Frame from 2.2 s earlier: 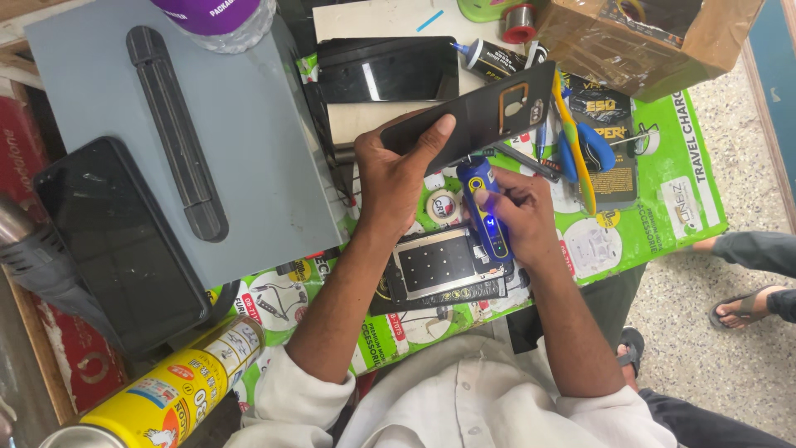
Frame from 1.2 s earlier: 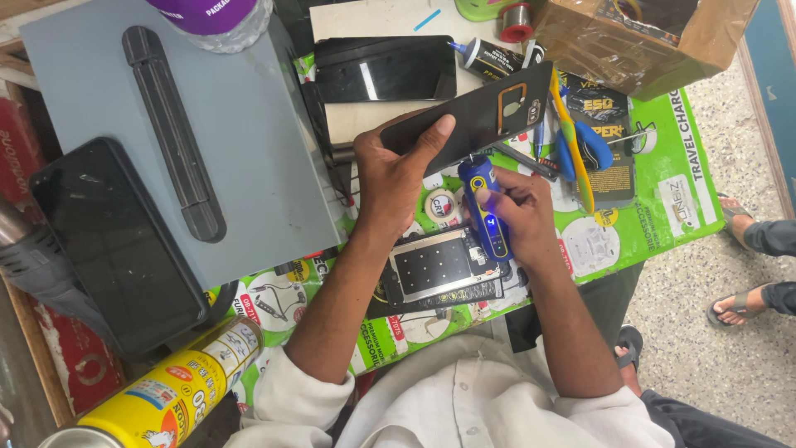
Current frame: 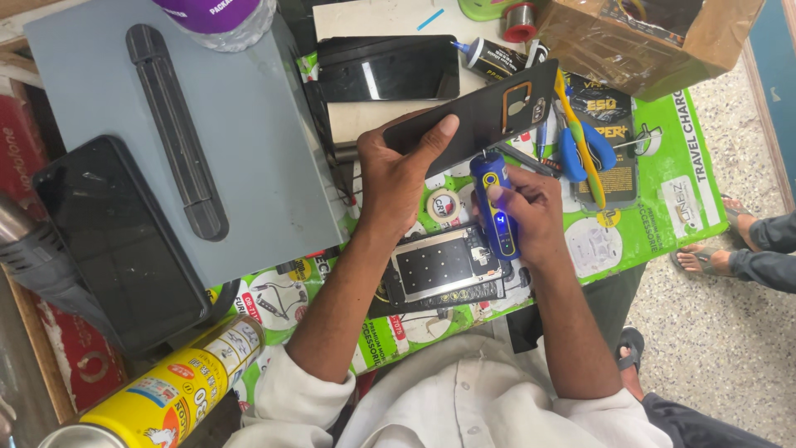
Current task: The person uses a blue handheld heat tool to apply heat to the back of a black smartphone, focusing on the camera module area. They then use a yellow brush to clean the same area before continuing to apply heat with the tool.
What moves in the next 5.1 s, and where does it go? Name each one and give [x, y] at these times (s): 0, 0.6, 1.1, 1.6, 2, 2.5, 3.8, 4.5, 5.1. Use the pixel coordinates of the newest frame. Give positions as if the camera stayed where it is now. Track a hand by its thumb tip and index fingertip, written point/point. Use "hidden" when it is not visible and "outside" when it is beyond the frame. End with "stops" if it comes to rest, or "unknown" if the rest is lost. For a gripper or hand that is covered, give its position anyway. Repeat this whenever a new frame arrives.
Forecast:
right hand: [493, 193]/[474, 193] [500, 192]/[481, 184] [496, 193]/[479, 189] [499, 193]/[479, 185] [498, 195]/[479, 190] [500, 193]/[481, 187] [506, 190]/[487, 180] [501, 193]/[483, 188] [510, 189]/[492, 178]

